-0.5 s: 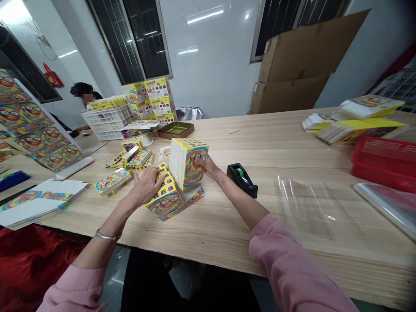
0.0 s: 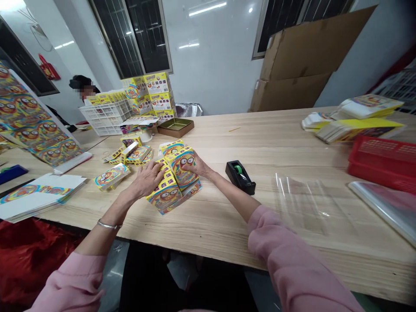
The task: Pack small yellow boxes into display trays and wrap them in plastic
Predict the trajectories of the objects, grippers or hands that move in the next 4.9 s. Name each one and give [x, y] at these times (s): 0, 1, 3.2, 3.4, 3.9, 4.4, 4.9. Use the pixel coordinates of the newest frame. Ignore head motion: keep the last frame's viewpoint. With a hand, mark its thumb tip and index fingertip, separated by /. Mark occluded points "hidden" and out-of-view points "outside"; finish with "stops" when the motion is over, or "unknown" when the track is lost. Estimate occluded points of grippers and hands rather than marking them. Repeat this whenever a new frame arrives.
bunch of small yellow boxes: [184, 159] [177, 161] [172, 167] stops
single small yellow box: hidden hidden [142, 194] [219, 170] [215, 178] [190, 178] [184, 190]
colorful display tray with yellow boxes: [173, 188] [169, 184] [148, 174] [160, 175] [162, 180] [160, 179] [158, 186]
left hand: [164, 171]/[165, 167] [182, 163]/[188, 151] [114, 222]/[102, 174] [168, 195]/[170, 174] [161, 188]/[162, 175] [183, 194]/[185, 190] [177, 211]/[179, 208]

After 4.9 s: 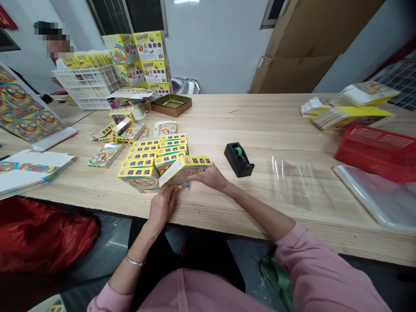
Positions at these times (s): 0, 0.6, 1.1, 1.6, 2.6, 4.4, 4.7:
bunch of small yellow boxes: [172, 149] [172, 149] [172, 149] [172, 149] [172, 149] [183, 158] [183, 159]
single small yellow box: [185, 170] [181, 168] [177, 170] [170, 172] [164, 168] [181, 181] [182, 180]
colorful display tray with yellow boxes: [156, 166] [158, 169] [159, 170] [158, 171] [156, 168] [161, 175] [164, 175]
clear plastic bag: [304, 184] [304, 184] [304, 184] [304, 184] [304, 184] [304, 184] [296, 179]
left hand: [176, 190]/[178, 187] [166, 185]/[165, 192] [166, 187]/[164, 181] [164, 185]/[165, 180] [138, 155]/[138, 144] unknown
right hand: [186, 177]/[184, 168] [186, 177]/[187, 162] [187, 169]/[188, 155] [182, 166]/[169, 152] [159, 181]/[155, 155] [205, 166]/[199, 158] [288, 180]/[293, 179]

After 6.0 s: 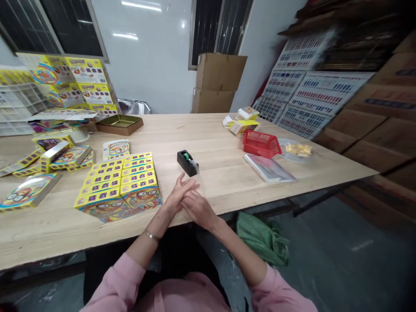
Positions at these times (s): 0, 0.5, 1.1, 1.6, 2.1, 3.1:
clear plastic bag: [191, 182] [210, 197] [205, 201] [183, 210] [130, 220] outside
left hand: [194, 180]/[183, 173] [202, 184]/[194, 179] [207, 190]/[202, 194] [185, 188]/[181, 190] [133, 196]/[131, 211] [37, 247]/[45, 240]
right hand: [187, 199]/[183, 204] [214, 191]/[214, 185] [208, 198]/[202, 196] [253, 170]/[252, 170] [138, 191]/[136, 188] [44, 240]/[41, 252]

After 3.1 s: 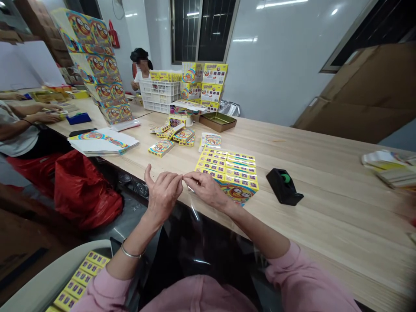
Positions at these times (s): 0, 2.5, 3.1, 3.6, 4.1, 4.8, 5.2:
bunch of small yellow boxes: [241, 167] [241, 167] [238, 174] [224, 200] [223, 199] [208, 193] [208, 193]
single small yellow box: [240, 185] [240, 185] [226, 192] [228, 182] [217, 181] [209, 172] [209, 172]
colorful display tray with yellow boxes: [226, 176] [226, 176] [223, 181] [224, 184] [221, 185] [221, 181] [221, 181]
clear plastic bag: [194, 221] hidden [207, 227] [220, 188] [219, 188] [228, 191] [240, 193]
right hand: [185, 178]/[180, 184] [242, 146]/[238, 150] [238, 157]/[232, 167] [235, 205]/[238, 220] [256, 174]/[247, 171] [234, 221]/[231, 206] [281, 200]/[275, 198]

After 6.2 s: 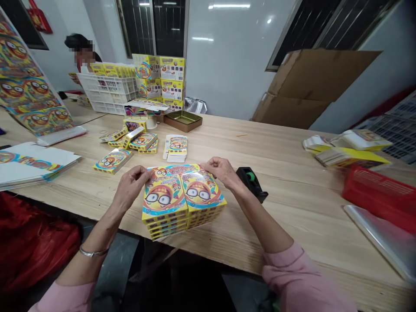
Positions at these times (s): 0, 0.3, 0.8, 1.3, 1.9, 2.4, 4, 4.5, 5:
colorful display tray with yellow boxes: [183, 200] [183, 200] [183, 200] [185, 200] [183, 189] [183, 183] [181, 178] stops
clear plastic bag: [183, 203] [183, 204] [184, 202] [185, 207] [186, 209] [185, 212] hidden [181, 186] [181, 188]
right hand: [200, 165]/[207, 170] [198, 165]/[207, 171] [199, 168]/[208, 168] [226, 193]/[207, 194] [224, 188]/[216, 184] [218, 192]/[209, 192] [208, 167]/[213, 163] [207, 188]/[211, 186] [202, 191]/[208, 183]

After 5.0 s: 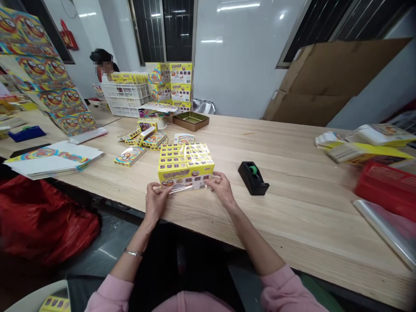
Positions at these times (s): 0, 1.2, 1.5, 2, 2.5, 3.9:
clear plastic bag: [187, 176] [187, 171] [189, 167] [192, 164] stops
left hand: [173, 186]/[163, 182] [180, 177]/[171, 154] [203, 172]/[206, 173] [200, 166]/[201, 162] [202, 166]/[204, 167] [202, 174]/[202, 178]
right hand: [205, 179]/[212, 174] [210, 174]/[207, 170] [214, 175]/[212, 162] [208, 164]/[205, 168] [207, 167]/[202, 169] [208, 173]/[203, 176]

